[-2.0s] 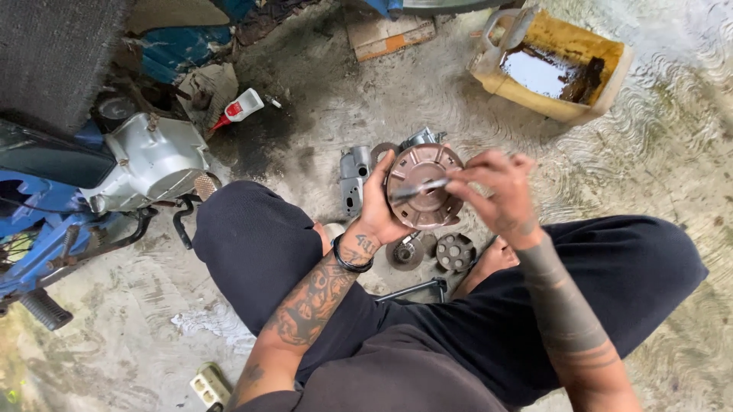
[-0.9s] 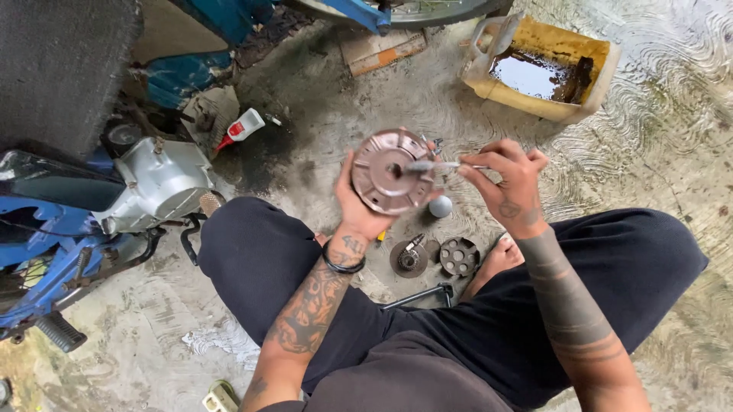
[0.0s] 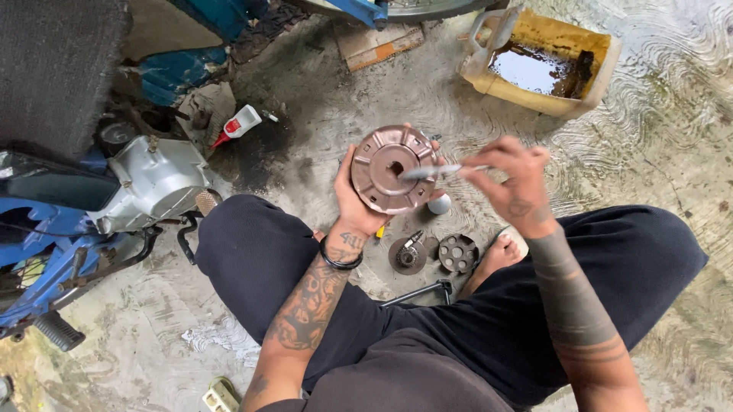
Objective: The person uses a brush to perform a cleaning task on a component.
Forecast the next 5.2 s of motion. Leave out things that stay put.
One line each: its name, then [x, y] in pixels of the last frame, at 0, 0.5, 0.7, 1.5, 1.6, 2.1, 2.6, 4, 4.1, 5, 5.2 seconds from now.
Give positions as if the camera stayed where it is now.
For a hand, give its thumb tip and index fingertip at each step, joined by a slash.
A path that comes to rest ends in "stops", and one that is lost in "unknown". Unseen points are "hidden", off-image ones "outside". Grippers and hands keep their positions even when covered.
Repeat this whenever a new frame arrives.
round rusty metal clutch plate: [394, 169] [417, 186] [419, 189] [418, 190] [417, 190] [410, 184] [408, 171] [415, 190] [418, 191] [427, 197] [426, 196]
toothbrush: [451, 169] [446, 170] [445, 169] [465, 166] [439, 179] [471, 151] [475, 158] [460, 164] [469, 151] [455, 157] [448, 171]
left hand: [356, 136]/[408, 134] [387, 153]/[430, 157] [391, 154]/[434, 160] [391, 152]/[435, 158] [389, 155]/[434, 163] [392, 158]/[430, 152] [403, 197]/[421, 136] [378, 159]/[431, 159] [380, 161]/[426, 155] [390, 153]/[451, 173] [387, 159]/[442, 170]
right hand: [456, 175]/[462, 165] [446, 171]/[452, 165] [445, 173]/[452, 163] [459, 164]/[467, 157] [439, 183]/[447, 172] [476, 155]/[485, 144] [483, 161]/[488, 148] [466, 168]/[473, 156] [473, 156]/[480, 146] [464, 162]/[473, 152] [455, 173]/[464, 164]

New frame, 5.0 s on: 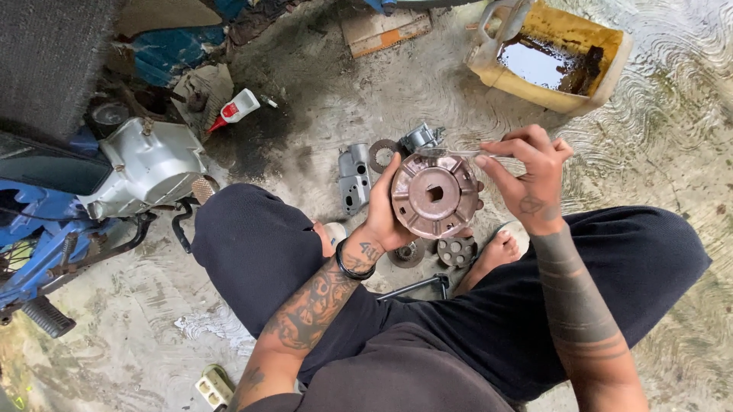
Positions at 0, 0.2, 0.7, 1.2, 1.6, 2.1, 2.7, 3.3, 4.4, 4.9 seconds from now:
round rusty metal clutch plate: [434, 193] [433, 192] [431, 191] [421, 182] [404, 171] [395, 164] [392, 161] [398, 165] [413, 174] [422, 184]
toothbrush: [464, 152] [456, 166] [471, 157] [449, 164] [442, 181] [454, 178] [461, 173] [468, 170] [473, 146] [466, 146]
left hand: [398, 146]/[460, 168] [394, 152]/[450, 165] [396, 149]/[449, 161] [389, 145]/[438, 152] [372, 141]/[411, 138] [351, 141]/[406, 131] [349, 134]/[400, 125] [355, 132]/[400, 123] [374, 141]/[417, 138] [381, 152]/[417, 150]
right hand: [474, 158]/[483, 148] [463, 169]/[473, 160] [476, 160]/[484, 151] [454, 167]/[459, 158] [448, 185]/[452, 175] [462, 181]/[467, 173] [469, 174]/[477, 166] [475, 173]/[483, 161] [479, 152]/[488, 145] [473, 149]/[480, 142]

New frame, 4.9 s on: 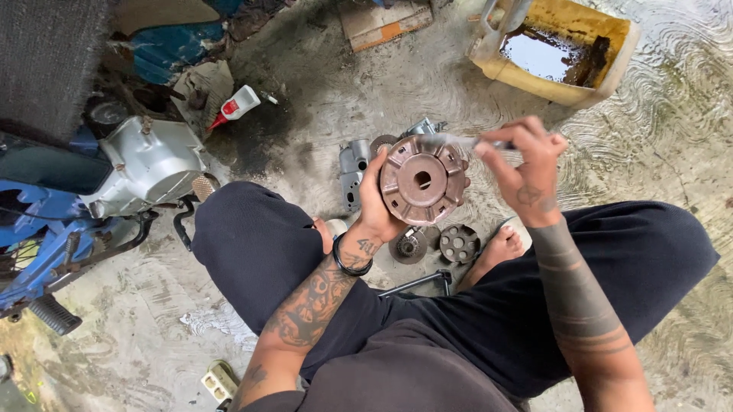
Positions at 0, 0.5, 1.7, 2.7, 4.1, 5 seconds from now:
round rusty metal clutch plate: [423, 180] [425, 182] [414, 174] [411, 173] [412, 172] [405, 168]
toothbrush: [467, 141] [448, 165] [437, 175] [438, 176] [440, 177] [451, 164]
right hand: [474, 144]/[481, 136] [453, 166]/[460, 156] [445, 178]/[448, 167] [443, 179]/[447, 170] [446, 181]/[449, 171] [457, 168]/[463, 158]

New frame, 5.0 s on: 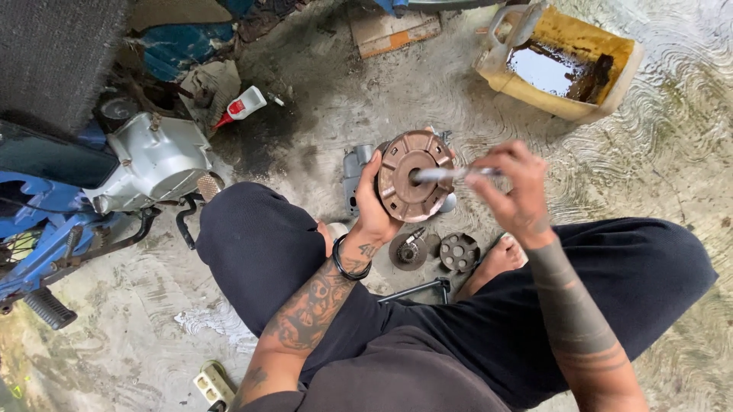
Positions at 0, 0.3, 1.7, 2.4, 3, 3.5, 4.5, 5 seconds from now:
round rusty metal clutch plate: [415, 176] [408, 172] [416, 181] [425, 180] [428, 185] [440, 199] [434, 197] [422, 184]
toothbrush: [459, 174] [473, 168] [496, 159] [490, 155] [486, 159] [482, 166] [458, 185] [449, 199]
left hand: [383, 150]/[422, 147] [361, 143]/[404, 128] [373, 164]/[407, 154] [395, 175]/[429, 131] [393, 169]/[437, 138] [410, 169]/[457, 159] [405, 165]/[447, 167] [389, 150]/[430, 153]
right hand: [465, 179]/[471, 169] [477, 174]/[486, 162] [504, 166]/[516, 153] [494, 158]/[505, 150] [489, 164]/[496, 154] [487, 168]/[493, 158] [467, 189]/[476, 176] [452, 200]/[457, 190]

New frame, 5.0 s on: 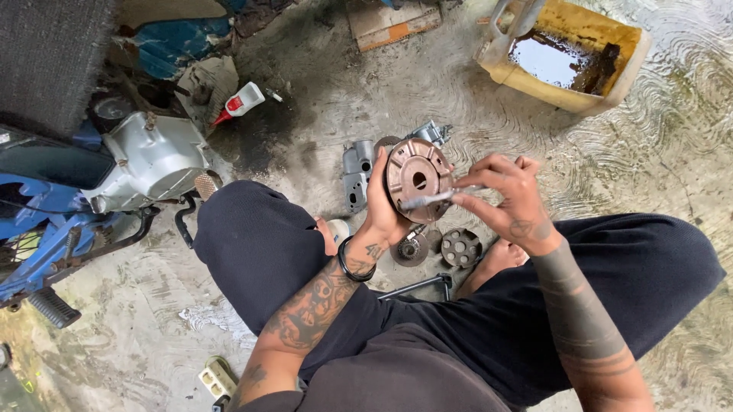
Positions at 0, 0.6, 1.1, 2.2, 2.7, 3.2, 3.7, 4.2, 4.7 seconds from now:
round rusty metal clutch plate: [419, 180] [414, 175] [400, 166] [415, 177] [419, 180] [422, 181] [427, 186] [435, 192] [435, 190]
toothbrush: [447, 196] [454, 199] [467, 181] [492, 150] [490, 151] [494, 146] [484, 151] [475, 160] [473, 164]
left hand: [385, 146]/[427, 148] [378, 143]/[430, 146] [372, 143]/[425, 143] [375, 157]/[427, 148] [378, 161]/[430, 150] [395, 175]/[433, 154] [393, 166]/[442, 142] [405, 166]/[451, 155] [412, 173]/[453, 164]
right hand: [450, 196]/[455, 185] [460, 201]/[463, 190] [473, 181]/[479, 175] [496, 157]/[506, 148] [496, 158]/[507, 150] [499, 148]/[510, 140] [488, 155]/[500, 146] [481, 162]/[489, 153] [478, 166]/[487, 156]

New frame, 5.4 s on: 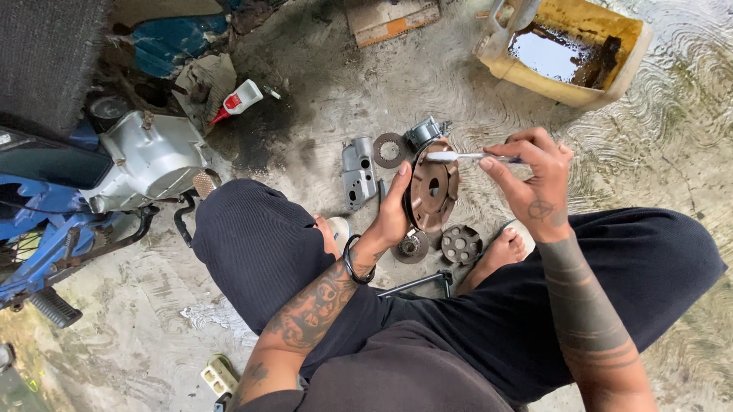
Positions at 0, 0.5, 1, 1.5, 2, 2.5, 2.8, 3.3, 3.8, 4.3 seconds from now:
round rusty metal clutch plate: [432, 185] [431, 184] [408, 169] [397, 168] [379, 158] [388, 158] [396, 159] [421, 180] stops
toothbrush: [474, 157] [472, 160] [451, 202] [444, 221] [440, 160] [437, 175] [457, 165] [453, 165] [432, 189] [444, 169]
left hand: [407, 163]/[452, 158] [413, 176]/[442, 152] [436, 192]/[396, 120] [438, 188]/[385, 114] [342, 136]/[376, 116] [343, 130]/[377, 117] [350, 130]/[388, 112] [387, 145]/[431, 141] [391, 149]/[420, 148] [397, 146]/[431, 150]
right hand: [479, 160]/[488, 149] [477, 164]/[483, 156] [450, 187]/[438, 186] [442, 200]/[432, 197] [440, 165]/[440, 159] [442, 180]/[440, 173] [461, 165]/[462, 159] [462, 165]/[462, 160] [434, 193]/[436, 184] [451, 172]/[455, 165]

